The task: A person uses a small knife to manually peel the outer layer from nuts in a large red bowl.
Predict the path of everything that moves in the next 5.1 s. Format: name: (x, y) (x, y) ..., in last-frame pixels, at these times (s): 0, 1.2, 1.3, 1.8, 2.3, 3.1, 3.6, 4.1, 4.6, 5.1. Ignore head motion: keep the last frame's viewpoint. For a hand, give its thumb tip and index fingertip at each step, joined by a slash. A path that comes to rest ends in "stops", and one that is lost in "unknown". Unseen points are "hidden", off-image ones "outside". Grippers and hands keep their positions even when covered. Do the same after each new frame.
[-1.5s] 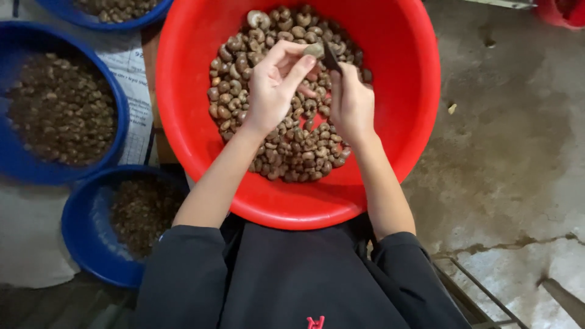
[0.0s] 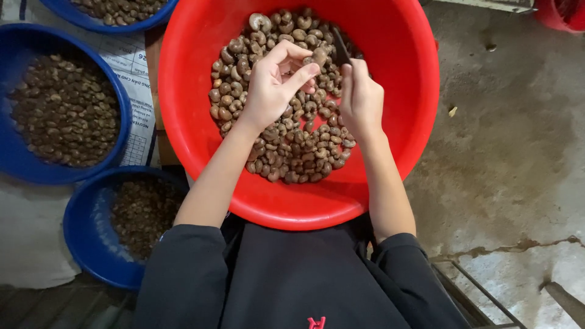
small dark knife: (343, 51) (491, 88) (504, 86) (361, 32) (337, 44) (331, 58) (331, 58) (361, 49) (326, 61) (332, 59)
brown cashew nut: (318, 58) (457, 87) hidden hidden hidden hidden hidden hidden hidden hidden
brown cashew nut: hidden hidden hidden (309, 61) (305, 37) (309, 45) (312, 53) (331, 68) (306, 40) (309, 41)
left hand: (317, 69)/(315, 62) (281, 114)/(286, 114) (282, 106)/(283, 109) (308, 72)/(314, 58) (303, 47)/(304, 35) (306, 54)/(311, 45) (314, 62)/(315, 50) (326, 70)/(329, 47) (302, 51)/(302, 36) (305, 54)/(303, 38)
right hand: (345, 70)/(344, 72) (479, 79)/(477, 90) (494, 78)/(487, 86) (361, 50)/(361, 54) (345, 61)/(346, 54) (339, 69)/(340, 62) (337, 70)/(336, 63) (341, 66)/(342, 59) (334, 77)/(332, 67) (340, 77)/(337, 67)

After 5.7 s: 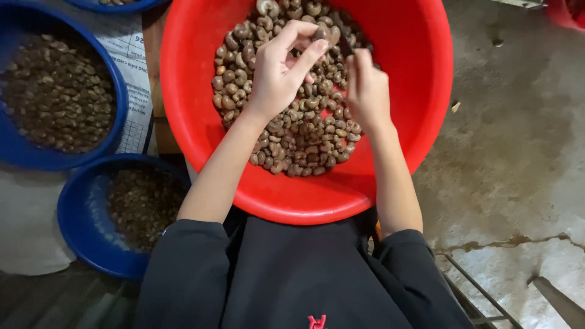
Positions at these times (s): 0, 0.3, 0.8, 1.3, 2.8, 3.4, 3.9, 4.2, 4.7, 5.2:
small dark knife: (346, 44) (360, 43) (359, 42) (348, 46) (374, 42) (375, 49) (357, 48) (358, 41) (368, 43) (509, 84)
brown cashew nut: (327, 36) (339, 60) (330, 40) (329, 39) (341, 49) (344, 56) (339, 51) (338, 44) (352, 67) hidden
left hand: (322, 47)/(324, 39) (339, 68)/(338, 57) (329, 55)/(325, 45) (327, 53)/(326, 32) (335, 59)/(332, 56) (339, 68)/(344, 64) (334, 63)/(337, 60) (332, 56)/(333, 55) (346, 81)/(346, 72) (290, 46)/(307, 57)
right hand: (349, 60)/(351, 65) (344, 66)/(348, 50) (360, 61)/(352, 60) (351, 66)/(347, 62) (370, 57)/(363, 60) (362, 63)/(359, 51) (362, 67)/(359, 65) (362, 63)/(361, 65) (353, 68)/(351, 61) (497, 71)/(502, 82)

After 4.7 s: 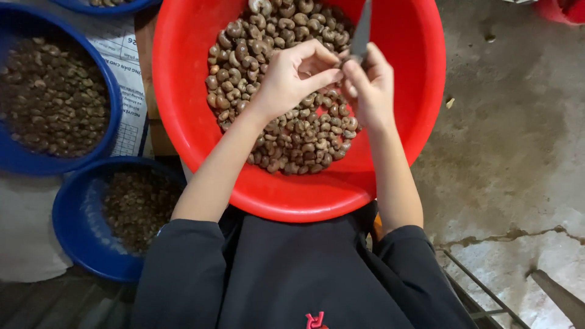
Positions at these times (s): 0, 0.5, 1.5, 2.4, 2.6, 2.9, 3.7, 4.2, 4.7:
small dark knife: (360, 38) (501, 77) (406, 22) (345, 36) (351, 33) (349, 35) (375, 34) (347, 35) (348, 41)
brown cashew nut: hidden hidden hidden (337, 28) (332, 26) (334, 33) (347, 53) (321, 26) (319, 30)
left hand: (339, 76)/(340, 67) (284, 43)/(301, 53) (318, 103)/(318, 105) (335, 41)/(339, 35) (330, 39)/(333, 30) (330, 45)/(333, 32) (347, 59)/(352, 43) (320, 39)/(320, 21) (321, 39)/(318, 22)
right hand: (347, 63)/(345, 57) (489, 65)/(494, 75) (397, 30)/(404, 25) (353, 55)/(355, 44) (361, 54)/(361, 44) (357, 55)/(358, 47) (357, 55)/(355, 47) (353, 56)/(356, 47) (350, 58)/(353, 49)

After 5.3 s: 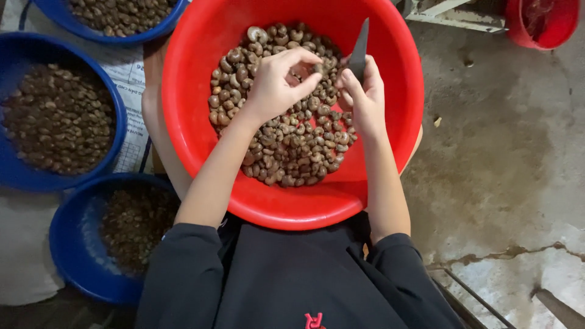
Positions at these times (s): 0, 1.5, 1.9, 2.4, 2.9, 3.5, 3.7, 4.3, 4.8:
small dark knife: (358, 55) (331, 65) (342, 60) (347, 57) (465, 66) (475, 39) (371, 34) (324, 61) (334, 54)
brown cashew nut: (317, 69) (320, 61) (321, 60) (329, 62) (427, 73) hidden hidden hidden hidden
brown cashew nut: hidden hidden hidden hidden hidden hidden (328, 64) (312, 51) (317, 52)
left hand: (318, 75)/(322, 65) (322, 70)/(319, 57) (316, 67)/(323, 59) (323, 67)/(328, 75) (322, 99)/(316, 87) (308, 109)/(310, 110) (323, 72)/(328, 56) (313, 61)/(315, 42) (317, 64)/(315, 48)
right hand: (344, 71)/(346, 67) (337, 80)/(338, 79) (345, 78)/(343, 77) (347, 72)/(343, 79) (443, 65)/(439, 69) (461, 41)/(449, 45) (370, 54)/(364, 59) (330, 76)/(331, 71) (340, 70)/(345, 74)

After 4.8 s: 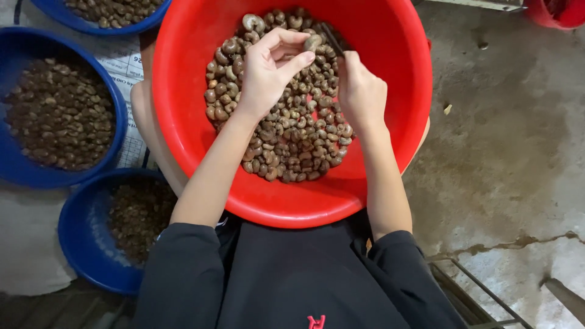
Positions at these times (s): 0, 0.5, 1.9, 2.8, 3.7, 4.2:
small dark knife: (334, 43) (333, 50) (337, 51) (361, 54) (335, 57) (350, 51)
brown cashew nut: (313, 43) (313, 47) (318, 51) (328, 61) (306, 50) (327, 78)
left hand: (314, 57)/(311, 39) (315, 59)/(309, 47) (318, 63)/(310, 54) (323, 71)/(328, 57) (307, 60)/(306, 39) (331, 85)/(334, 69)
right hand: (340, 61)/(345, 65) (338, 65)/(343, 64) (342, 69)/(340, 63) (345, 65)/(345, 60) (340, 68)/(342, 67) (334, 73)/(335, 68)

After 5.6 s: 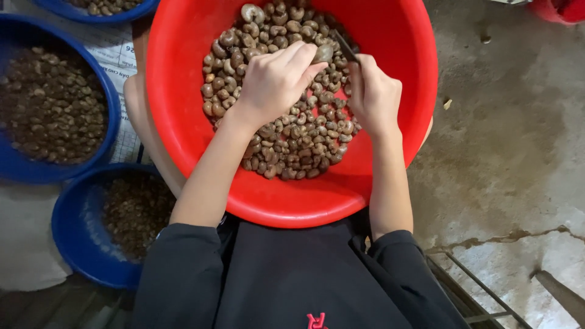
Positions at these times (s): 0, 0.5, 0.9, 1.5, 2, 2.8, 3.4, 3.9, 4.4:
small dark knife: (347, 49) (345, 51) (364, 48) (503, 108) (500, 62) (319, 52) (335, 50) (334, 50) (340, 53)
brown cashew nut: (323, 54) (327, 57) (342, 72) hidden hidden hidden hidden hidden hidden
light brown cashew nut: hidden hidden hidden hidden hidden (299, 44) (312, 50) stops
left hand: (325, 65)/(315, 54) (327, 67)/(318, 64) (340, 85)/(340, 73) (335, 122)/(335, 126) (347, 134)/(345, 137) (300, 55)/(298, 35) (311, 63)/(299, 45) (308, 56)/(298, 39) (312, 63)/(308, 46)
right hand: (355, 65)/(351, 63) (353, 67)/(349, 67) (345, 72)/(342, 57) (487, 99)/(494, 101) (474, 66)/(480, 63) (327, 73)/(329, 69) (341, 68)/(343, 59) stops

